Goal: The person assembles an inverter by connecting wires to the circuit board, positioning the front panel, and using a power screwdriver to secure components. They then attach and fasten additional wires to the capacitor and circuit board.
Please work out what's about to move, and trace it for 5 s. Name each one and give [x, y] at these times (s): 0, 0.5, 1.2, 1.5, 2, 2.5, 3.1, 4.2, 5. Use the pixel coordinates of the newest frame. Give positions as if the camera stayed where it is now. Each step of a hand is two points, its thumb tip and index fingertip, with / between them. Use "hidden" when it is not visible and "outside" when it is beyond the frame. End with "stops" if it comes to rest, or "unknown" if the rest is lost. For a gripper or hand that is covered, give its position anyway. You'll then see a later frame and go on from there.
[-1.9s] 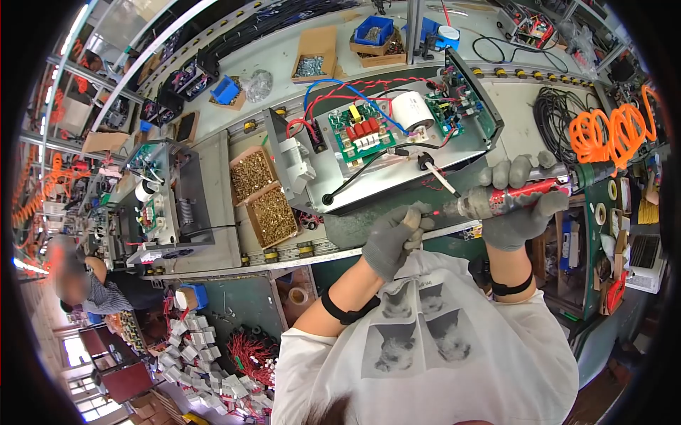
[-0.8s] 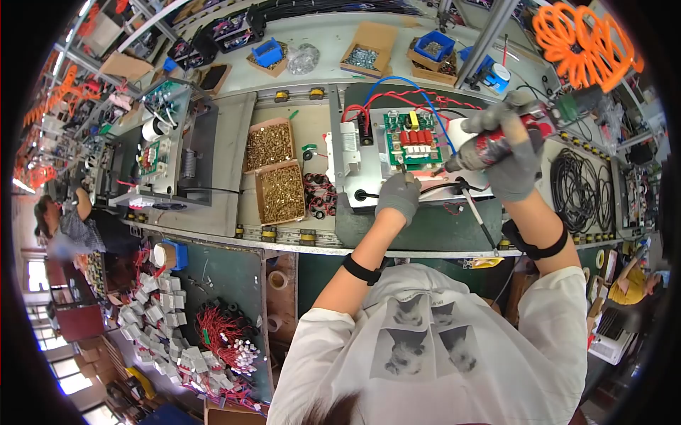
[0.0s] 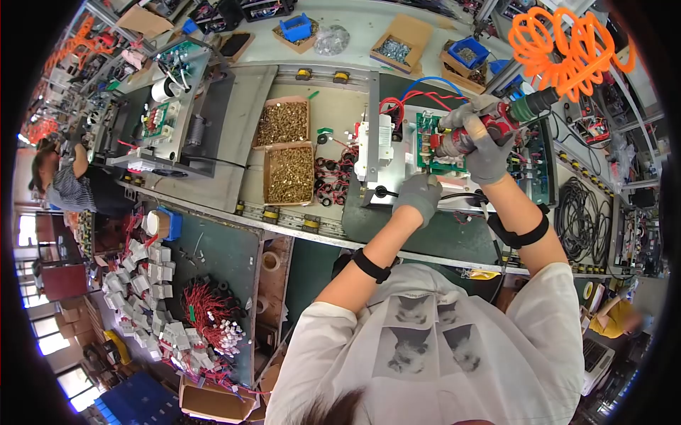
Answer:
red and black power screwdriver: [484, 127] [477, 125] [505, 129] [567, 214] [583, 230] [587, 234] [598, 249] [555, 172] [526, 150]
left hand: [431, 176]/[433, 191] [435, 179]/[437, 192] [419, 198]/[410, 178] [469, 204]/[463, 185] [484, 210]/[483, 193] [498, 218]/[493, 197] [492, 239]/[506, 230] [462, 173]/[453, 176] [467, 181]/[453, 190]
right hand: [465, 120]/[472, 105] [450, 120]/[460, 109] [479, 122]/[486, 105] [582, 205]/[591, 181] [595, 223]/[599, 204] [598, 228]/[601, 207] [619, 246]/[618, 235] [558, 155]/[567, 145] [506, 138]/[516, 127]

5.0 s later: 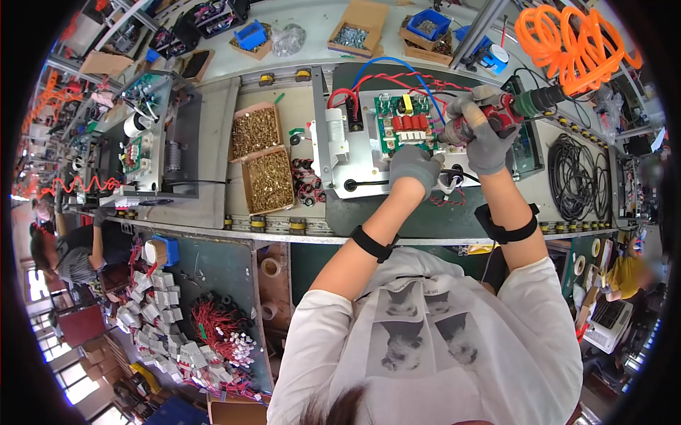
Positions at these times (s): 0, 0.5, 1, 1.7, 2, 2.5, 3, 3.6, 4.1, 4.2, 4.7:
red and black power screwdriver: [492, 116] [478, 99] [579, 183] [488, 275] [473, 263] hidden hidden hidden hidden hidden hidden
twisted red and black wire: hidden hidden hidden [483, 203] [486, 206] [502, 227] [460, 182] [433, 152] hidden hidden hidden
left hand: [439, 158]/[427, 170] [438, 157]/[424, 168] [452, 201]/[435, 196] [474, 209]/[468, 207] [468, 230]/[463, 206] [478, 234]/[490, 221] [447, 201]/[473, 173] [423, 161]/[418, 143] [373, 134]/[362, 104] [369, 135]/[360, 107] [366, 135]/[362, 111]
right hand: [466, 107]/[475, 93] [453, 98]/[457, 90] [561, 173]/[568, 153] [478, 269]/[487, 266] [465, 256]/[473, 255] [467, 252]/[471, 247] [487, 183]/[496, 158] [450, 156]/[444, 135] [492, 109]/[486, 101] [492, 111]/[487, 103] [486, 109]/[487, 107]

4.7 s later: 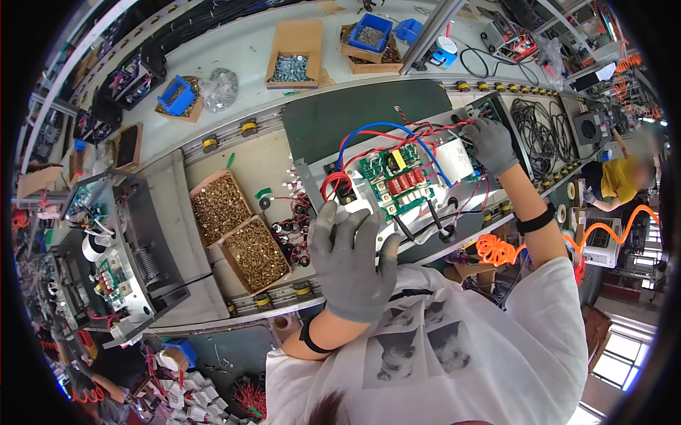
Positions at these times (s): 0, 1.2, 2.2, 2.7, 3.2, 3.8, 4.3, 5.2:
open inverter chassis with circuit boards: [419, 175] [419, 175] [412, 170] [445, 164] [501, 136] [568, 172] stops
dark green pallet board: [360, 112] [360, 112] [360, 112] [402, 179] [441, 147] [539, 144] hidden hidden
left hand: [390, 239]/[380, 216] [390, 240]/[382, 224] [318, 198]/[320, 193] [401, 246]/[392, 250] [523, 200]/[516, 190] [344, 255]/[317, 251] [128, 366]/[124, 373] [118, 333]/[118, 336]
right hand: [468, 133]/[469, 131] [470, 133]/[463, 129] [456, 184]/[451, 186] [473, 218]/[470, 219] [462, 282]/[460, 280] [440, 262]/[438, 257] [311, 279]/[312, 273] [231, 281]/[233, 278]

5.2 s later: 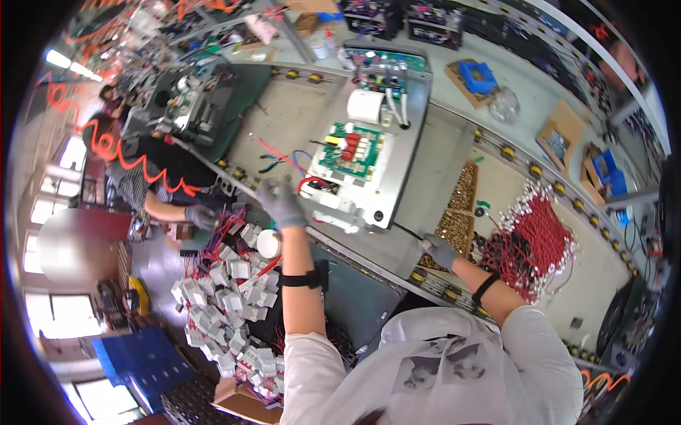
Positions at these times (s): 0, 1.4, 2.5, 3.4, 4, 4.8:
open inverter chassis with circuit boards: [362, 143] [312, 128] [528, 234] [538, 241] [532, 238] [523, 235]
gray pallet board: [420, 186] [368, 164] [520, 247] [438, 210] stops
left hand: [286, 181]/[279, 183] [237, 173]/[237, 178] [477, 306]/[470, 311] [482, 311]/[473, 314] [480, 313]/[470, 315] [482, 310]/[476, 312]
right hand: [421, 242]/[420, 241] [454, 254]/[446, 262] [569, 286]/[573, 276] [508, 288]/[502, 289] [510, 290]/[503, 280] [556, 288]/[556, 282]

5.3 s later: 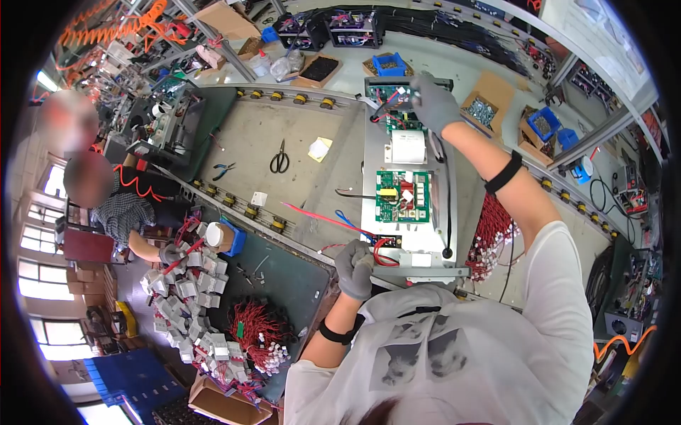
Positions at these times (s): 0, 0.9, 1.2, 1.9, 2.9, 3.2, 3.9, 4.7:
open inverter chassis with circuit boards: [408, 181] [396, 179] [400, 179] [401, 179] [399, 181] [398, 180] [402, 179] [429, 191]
left hand: [366, 259]/[361, 263] [368, 258]/[362, 264] [368, 258]/[361, 265] [368, 259]/[358, 265] [371, 261]/[364, 266] [372, 260]/[366, 263] [372, 262]/[368, 264] [409, 280]/[408, 277]
right hand: [418, 99]/[416, 90] [406, 98]/[403, 88] [411, 101]/[413, 93] [434, 116]/[433, 115] [431, 118]/[435, 119] [433, 118]/[435, 118] [430, 118]/[432, 118] [454, 131]/[461, 128]

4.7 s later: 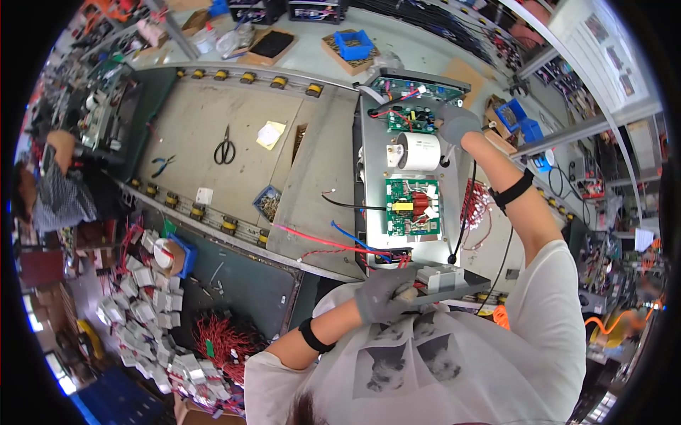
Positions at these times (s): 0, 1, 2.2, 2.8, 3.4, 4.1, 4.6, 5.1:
open inverter chassis with circuit boards: [417, 191] [418, 186] [400, 197] [410, 192] [419, 196] [454, 201] [470, 197] [468, 195]
left hand: [409, 293]/[407, 290] [310, 233]/[305, 247] [286, 210]/[288, 220] [311, 200]/[314, 204] [418, 261]/[399, 236] [530, 221]/[514, 213] [472, 173]/[464, 169] [469, 175]/[461, 173]
right hand: [437, 123]/[442, 119] [461, 139]/[465, 144] [463, 152]/[457, 150] [472, 166]/[473, 161] [470, 170]/[472, 167] [498, 193]/[507, 186] [493, 178]/[504, 163] [491, 175]/[500, 162]

